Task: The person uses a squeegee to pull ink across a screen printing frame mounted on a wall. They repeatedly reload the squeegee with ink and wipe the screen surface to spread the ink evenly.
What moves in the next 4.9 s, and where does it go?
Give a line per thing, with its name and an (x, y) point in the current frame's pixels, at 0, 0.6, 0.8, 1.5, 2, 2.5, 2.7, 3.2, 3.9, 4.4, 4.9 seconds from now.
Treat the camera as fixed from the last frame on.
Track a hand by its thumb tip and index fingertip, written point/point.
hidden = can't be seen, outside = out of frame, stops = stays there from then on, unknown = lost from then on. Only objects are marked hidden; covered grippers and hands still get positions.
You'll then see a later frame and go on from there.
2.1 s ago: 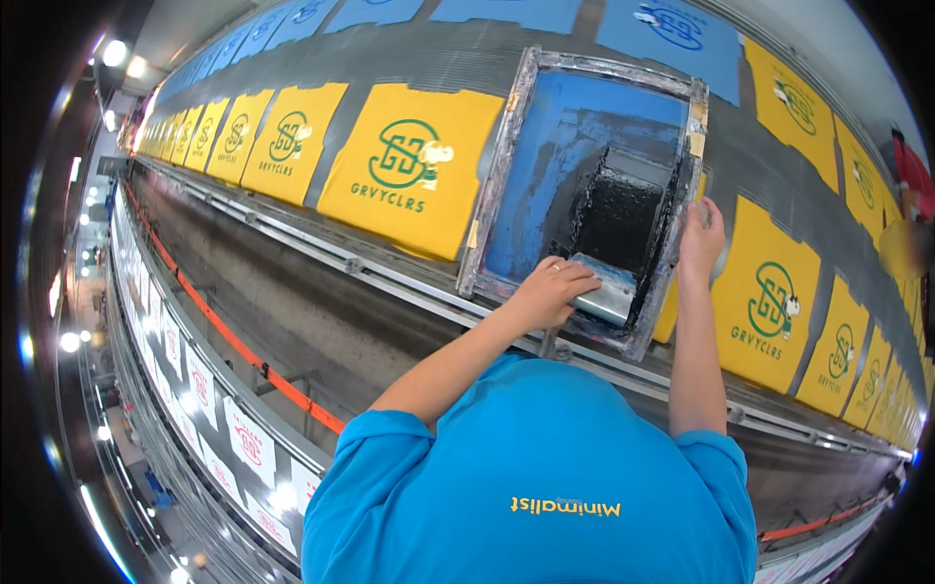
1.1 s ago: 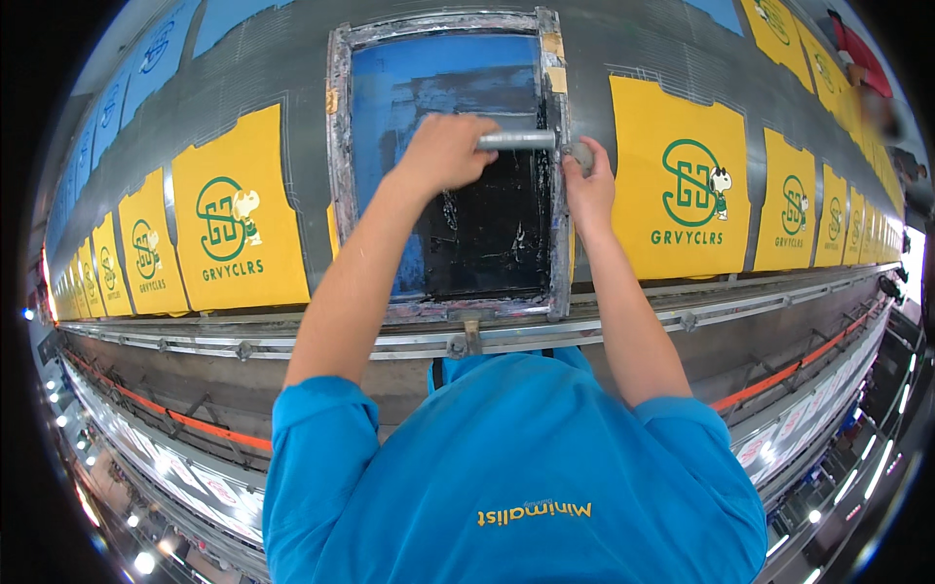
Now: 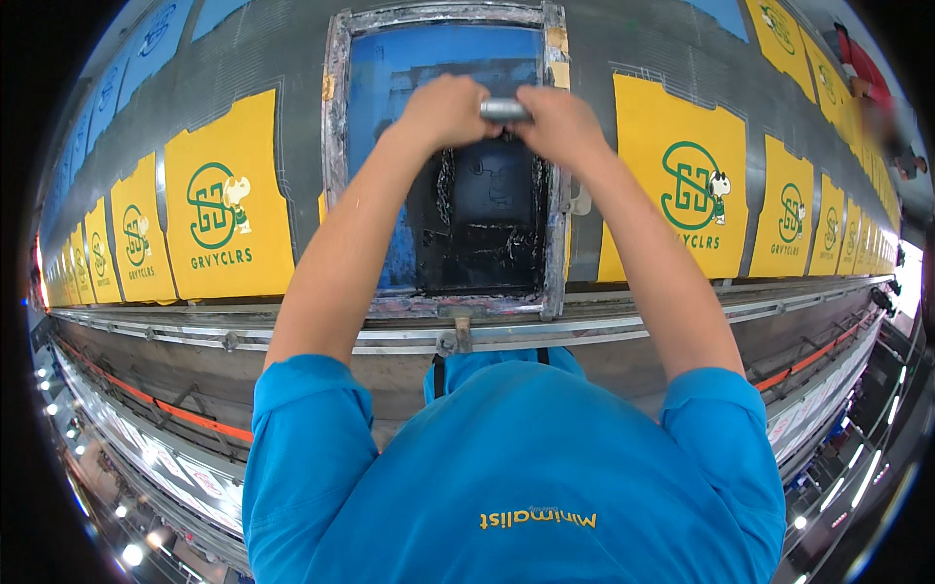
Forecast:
blue mesh screen printing frame: (446, 156) (446, 156) (445, 154) (421, 151) (240, 188) (233, 192) (214, 199) stops
metal-handled squeegee: (494, 111) (492, 234) (495, 155) (477, 271) (267, 276) (240, 193) (242, 161) (243, 249) (248, 210) (235, 203) (244, 257)
left hand: (494, 129)/(480, 116) (481, 248)/(482, 233) (485, 170)/(488, 156) (446, 300)/(472, 266) (258, 299)/(261, 267) (232, 208)/(237, 184) (237, 174)/(244, 158) (240, 252)/(246, 234) (241, 216)/(246, 203) (229, 220)/(232, 204) (234, 277)/(241, 256)
right hand: (514, 126)/(523, 111) (534, 209)/(547, 191) (567, 148)/(579, 137) (568, 121)/(581, 104) (315, 163)/(328, 145) (294, 174)/(312, 153) (259, 162)/(281, 136) (250, 247)/(242, 241) (260, 208)/(254, 202) (291, 167)/(310, 148) (294, 161)/(311, 146)

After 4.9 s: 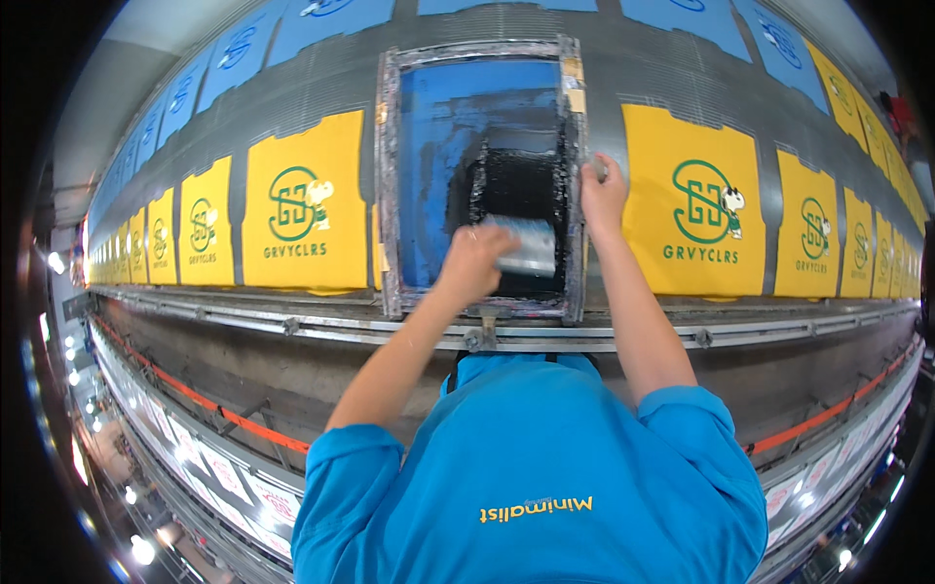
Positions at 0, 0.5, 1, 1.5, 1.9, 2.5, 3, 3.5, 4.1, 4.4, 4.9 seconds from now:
blue mesh screen printing frame: (481, 174) (377, 175) (309, 200) (305, 196) (305, 202) (305, 202) (305, 202) (331, 201) (290, 198) (241, 212) (237, 217)
metal-handled squeegee: (517, 245) (413, 268) (319, 279) (324, 171) (329, 179) (322, 161) (317, 269) (325, 175) (303, 276) (243, 275) (211, 271)
left hand: (493, 266)/(515, 243) (390, 289)/(405, 262) (305, 295)/(313, 273) (316, 183)/(323, 167) (326, 187)/(329, 179) (321, 174)/(321, 167) (309, 271)/(317, 261) (316, 192)/(325, 175) (293, 299)/(296, 275) (238, 290)/(238, 274) (210, 281)/(209, 271)
right hand: (587, 165)/(596, 157) (475, 151)/(492, 141) (369, 185)/(384, 177) (366, 177)/(384, 164) (333, 185)/(335, 176) (330, 167)/(330, 159) (320, 274)/(321, 264) (383, 177)/(397, 172) (337, 161)/(354, 153) (275, 189)/(288, 180) (257, 201)/(268, 193)

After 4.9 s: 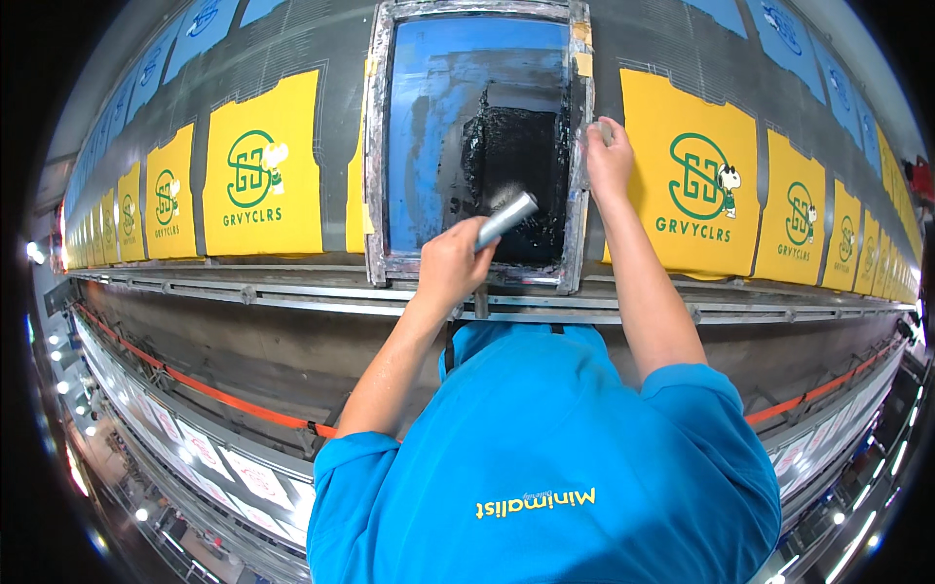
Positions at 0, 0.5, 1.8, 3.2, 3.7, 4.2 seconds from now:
blue mesh screen printing frame: (478, 137) (465, 137) (470, 136) (472, 136) (478, 125) (305, 145)
metal-handled squeegee: (497, 223) (431, 175) (508, 162) (518, 105) (508, 238) (304, 234)
left hand: (491, 242)/(487, 223) (439, 186)/(427, 184) (489, 164)/(500, 151) (504, 121)/(505, 103) (473, 263)/(498, 234) (287, 253)/(295, 226)
right hand: (590, 127)/(596, 122) (568, 127)/(585, 120) (532, 166)/(527, 154) (582, 128)/(590, 125) (597, 116)/(605, 113) (362, 117)/(377, 109)

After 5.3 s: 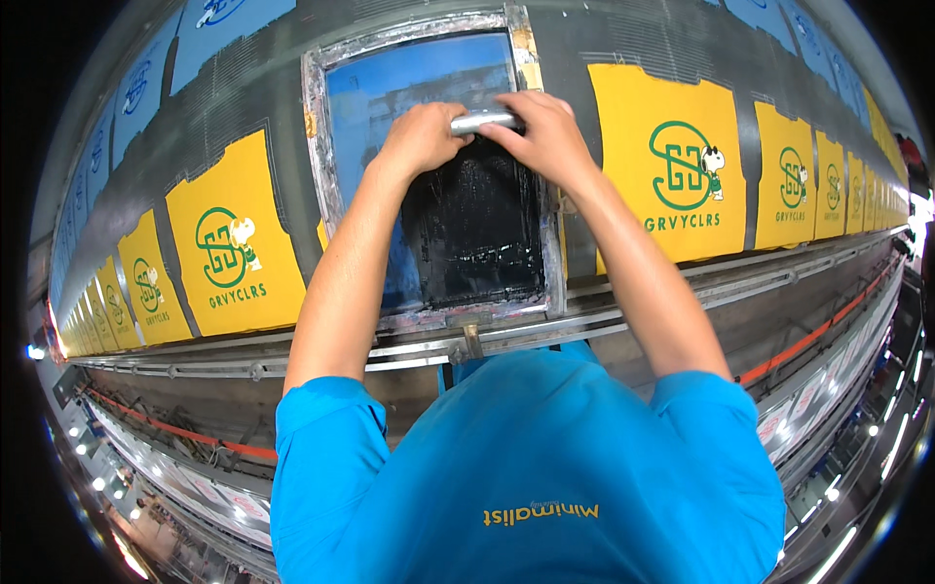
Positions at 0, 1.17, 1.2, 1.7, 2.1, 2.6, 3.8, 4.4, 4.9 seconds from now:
blue mesh screen printing frame: (434, 169) (434, 169) (434, 169) (436, 169) (441, 172) (272, 210) (225, 246) stops
metal-handled squeegee: (478, 123) (492, 277) (490, 277) (478, 144) (500, 275) (316, 300) (248, 207) (241, 199) (269, 313)
left hand: (465, 138)/(465, 122) (474, 271)/(482, 255) (476, 276)/(482, 259) (461, 164)/(470, 142) (469, 304)/(490, 270) (304, 325)/(309, 291) (248, 218)/(252, 203) (245, 218)/(242, 207) (270, 316)/(270, 306)
right hand: (499, 128)/(510, 107) (512, 270)/(513, 256) (507, 278)/(510, 260) (553, 139)/(562, 129) (562, 129)/(571, 121) (345, 177)/(358, 162) (259, 212)/(254, 203) (253, 210)/(254, 199) (273, 313)/(274, 302)

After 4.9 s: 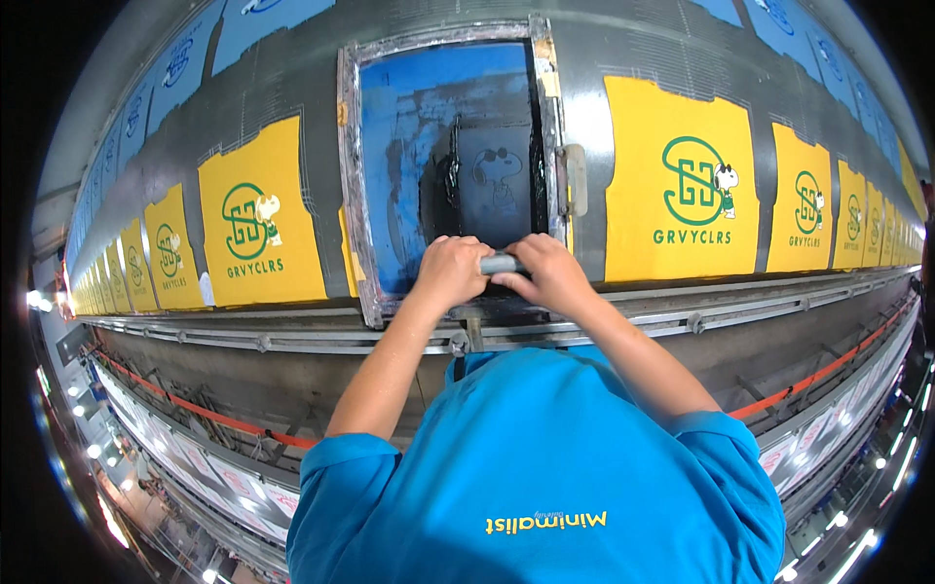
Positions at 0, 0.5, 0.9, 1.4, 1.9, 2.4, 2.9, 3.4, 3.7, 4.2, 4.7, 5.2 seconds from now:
blue mesh screen printing frame: (451, 165) (451, 165) (449, 167) (309, 194) (266, 211) (259, 216) (254, 215) (243, 218) (243, 218) (243, 218) (243, 218) (270, 205)
metal-handled squeegee: (495, 264) (489, 139) (501, 272) (354, 278) (265, 289) (283, 281) (260, 255) (273, 172) (275, 182) (268, 214) (280, 276) (271, 187)
left hand: (487, 270)/(487, 258) (473, 158)/(483, 137) (479, 303)/(496, 268) (349, 301)/(354, 275) (259, 293)/(267, 291) (277, 283)/(283, 284) (258, 262)/(256, 248) (269, 187)/(268, 174) (273, 194)/(273, 187) (270, 227)/(263, 220) (276, 275)/(280, 266) (266, 204)/(271, 187)
right hand: (514, 263)/(521, 250) (564, 146)/(570, 140) (568, 137)/(579, 130) (408, 153)/(421, 141) (329, 177)/(342, 166) (315, 182)/(332, 167) (312, 186)/(332, 168) (293, 180)/(310, 160) (281, 191)/(278, 178) (278, 220)/(277, 211) (288, 273)/(285, 264) (329, 176)/(344, 165)

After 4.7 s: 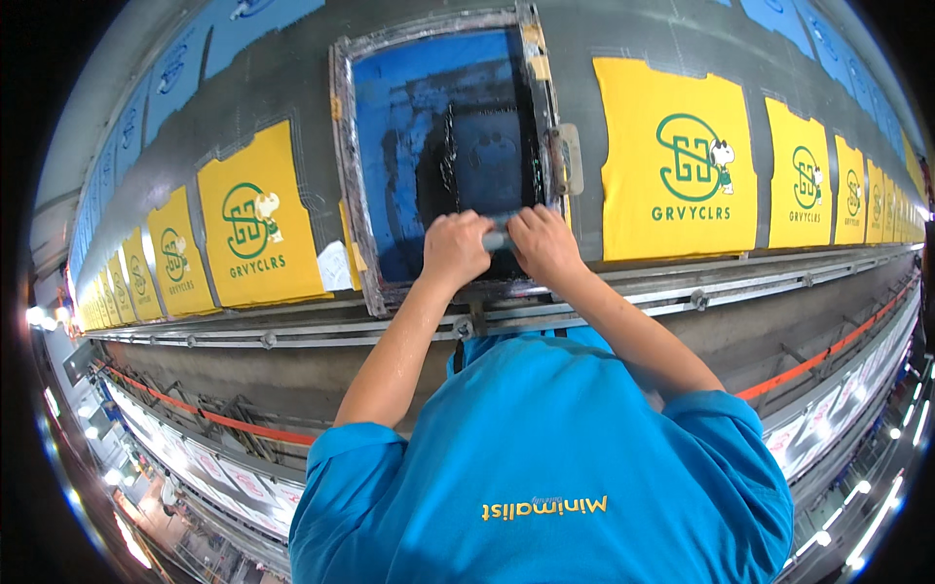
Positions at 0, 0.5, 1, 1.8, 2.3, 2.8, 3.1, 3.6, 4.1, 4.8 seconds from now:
blue mesh screen printing frame: (446, 158) (447, 153) (441, 160) (246, 211) (243, 215) (231, 224) (231, 224) (231, 224) (249, 215) (211, 238)
metal-handled squeegee: (495, 238) (486, 125) (502, 253) (286, 277) (272, 183) (280, 216) (278, 255) (282, 231) (271, 202) (276, 282)
left hand: (484, 238)/(488, 227) (475, 145)/(483, 126) (471, 284)/(484, 247) (280, 295)/(282, 270) (264, 200)/(270, 183) (274, 225)/(276, 212) (276, 264)/(276, 253) (276, 241)/(279, 229) (263, 218)/(269, 206) (271, 306)/(267, 277)
right hand: (513, 234)/(515, 222) (557, 128)/(565, 121) (564, 111)/(573, 102) (317, 178)/(329, 163) (318, 178)/(335, 161) (290, 218)/(287, 211) (285, 256)/(285, 247) (293, 234)/(287, 227) (320, 172)/(337, 160) (274, 166)/(291, 156)

